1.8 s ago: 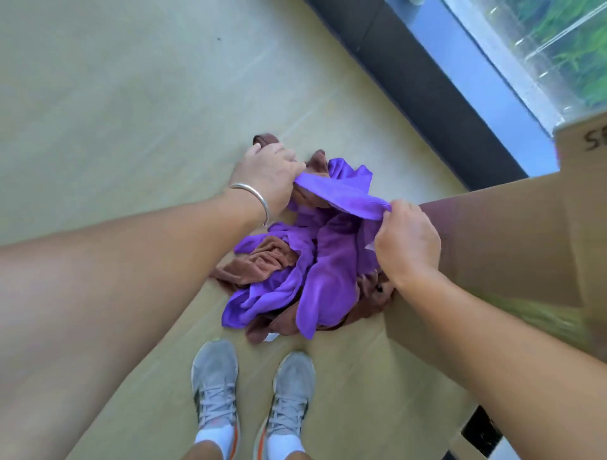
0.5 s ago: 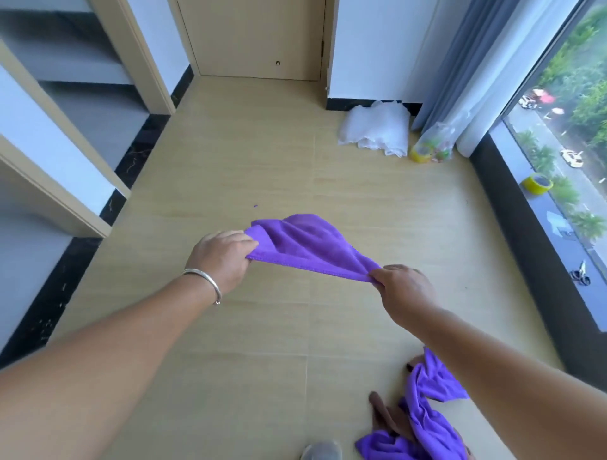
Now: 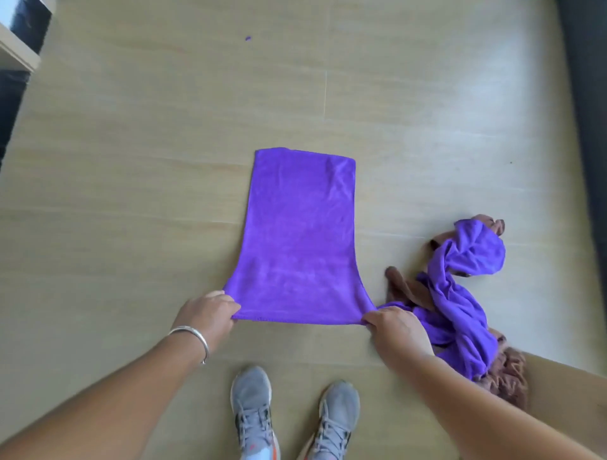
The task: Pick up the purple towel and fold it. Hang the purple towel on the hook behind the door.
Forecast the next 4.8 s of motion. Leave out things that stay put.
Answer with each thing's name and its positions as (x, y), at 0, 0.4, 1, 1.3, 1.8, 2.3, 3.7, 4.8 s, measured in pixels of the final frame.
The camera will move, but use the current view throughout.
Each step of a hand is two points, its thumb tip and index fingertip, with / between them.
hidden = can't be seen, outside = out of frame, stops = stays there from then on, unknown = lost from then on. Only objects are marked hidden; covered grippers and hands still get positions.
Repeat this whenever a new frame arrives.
purple towel with white tag: (302, 242) (291, 265) (299, 252) (300, 240) (302, 220) (302, 219) hidden hidden
left hand: (229, 312)/(230, 311) (229, 293)/(224, 296) (283, 234)/(283, 212) (276, 247)/(276, 224) (272, 260)/(272, 237) (264, 257)/(264, 247) unknown
right hand: (369, 318)/(368, 324) (353, 296)/(354, 301) (319, 244)/(321, 226) (317, 248)/(319, 226) (320, 266)/(323, 243) (336, 270)/(336, 253) unknown

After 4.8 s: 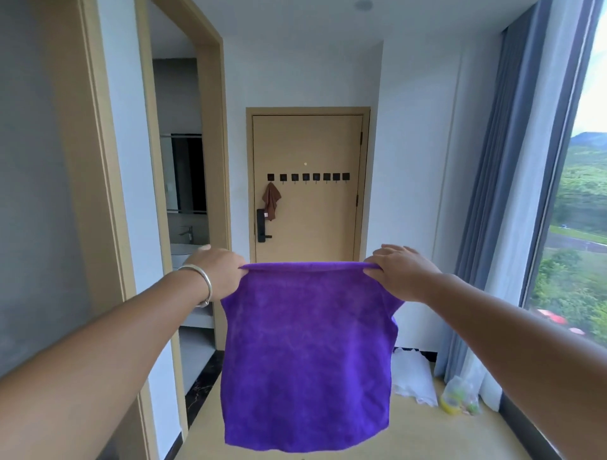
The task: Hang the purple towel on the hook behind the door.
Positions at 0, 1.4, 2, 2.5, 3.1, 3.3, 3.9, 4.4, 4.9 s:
purple towel with white tag: (308, 353) (290, 238) (280, 232) (287, 215) (282, 214) (278, 210) (280, 209) (283, 202) (279, 196)
left hand: (242, 260)/(236, 280) (256, 206)/(259, 210) (251, 205)/(253, 209) (263, 192)/(263, 197) (261, 192)/(261, 195) (259, 189)/(260, 192) (264, 192)/(263, 194) (267, 187)/(267, 189) (267, 183)/(270, 181)
right hand: (364, 265)/(364, 268) (314, 204)/(316, 206) (300, 204)/(302, 206) (304, 193)/(305, 194) (297, 193)/(298, 194) (294, 190)/(295, 191) (293, 192)/(294, 193) (293, 187)/(294, 189) (292, 182)/(289, 183)

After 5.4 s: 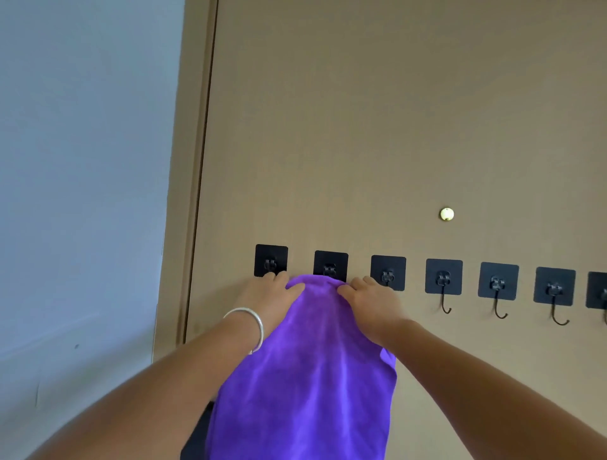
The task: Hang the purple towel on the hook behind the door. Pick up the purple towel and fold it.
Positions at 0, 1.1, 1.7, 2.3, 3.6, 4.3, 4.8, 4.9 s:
purple towel with white tag: (308, 375) (344, 403) (343, 360) hidden hidden hidden hidden hidden
left hand: (273, 299)/(298, 275) (333, 318)/(334, 296) (566, 348)/(566, 313) outside unknown
right hand: (359, 301)/(341, 284) (402, 333)/(383, 311) outside unknown

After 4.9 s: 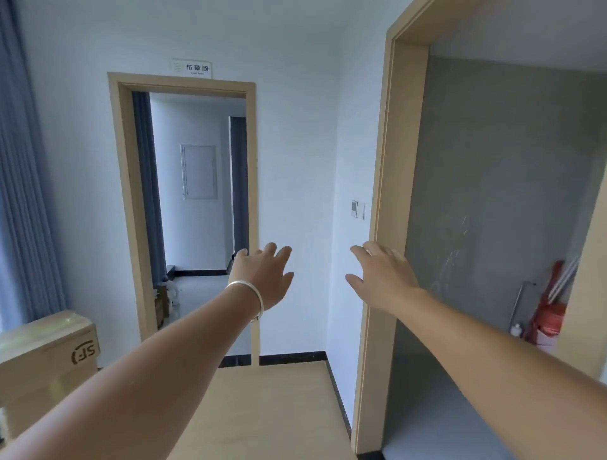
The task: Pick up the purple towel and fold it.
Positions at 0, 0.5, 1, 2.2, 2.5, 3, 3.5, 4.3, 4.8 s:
left hand: (290, 269)/(285, 249) (293, 252)/(289, 239) (302, 238)/(298, 229) (231, 224)/(227, 216) (199, 230)/(191, 222) (115, 256)/(100, 249) (44, 315)/(21, 313) outside outside
right hand: (348, 271)/(353, 246) (333, 250)/(336, 236) (334, 239)/(336, 229) (250, 221)/(248, 215) (215, 224)/(211, 218) (139, 247)/(130, 240) (70, 300)/(55, 297) (17, 450)/outside outside

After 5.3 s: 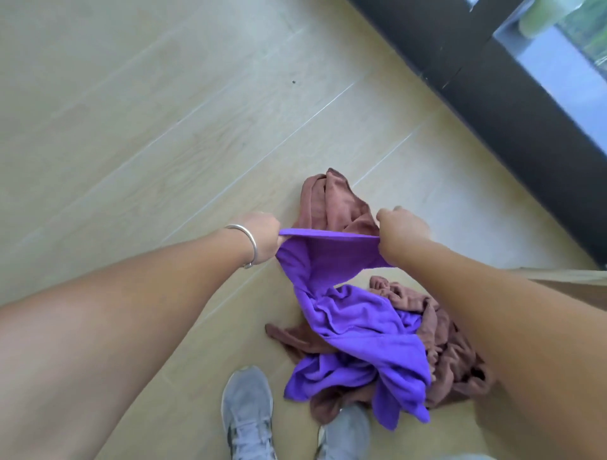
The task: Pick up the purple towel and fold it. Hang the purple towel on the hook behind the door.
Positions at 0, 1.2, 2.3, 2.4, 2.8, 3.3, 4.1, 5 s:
purple towel: (341, 304) hidden (150, 317) (154, 302) (181, 285) (145, 248) (147, 246) hidden

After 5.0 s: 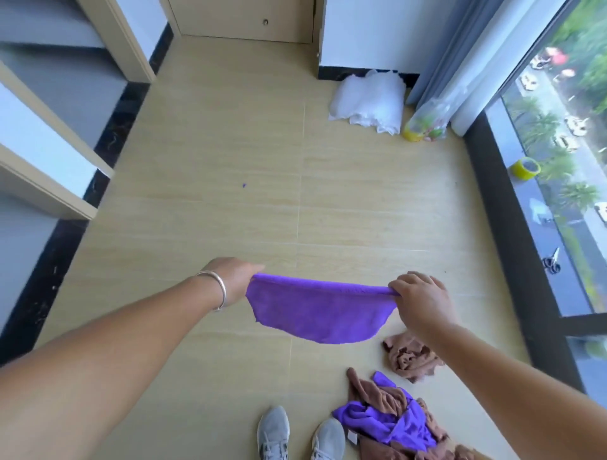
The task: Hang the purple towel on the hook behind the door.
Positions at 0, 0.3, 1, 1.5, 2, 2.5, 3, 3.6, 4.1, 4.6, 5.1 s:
purple towel: (321, 308) (330, 228) hidden hidden hidden outside outside outside outside outside outside
left hand: (238, 277)/(252, 276) (162, 173)/(196, 163) unknown
right hand: (401, 297)/(391, 295) (471, 190)/(459, 204) unknown

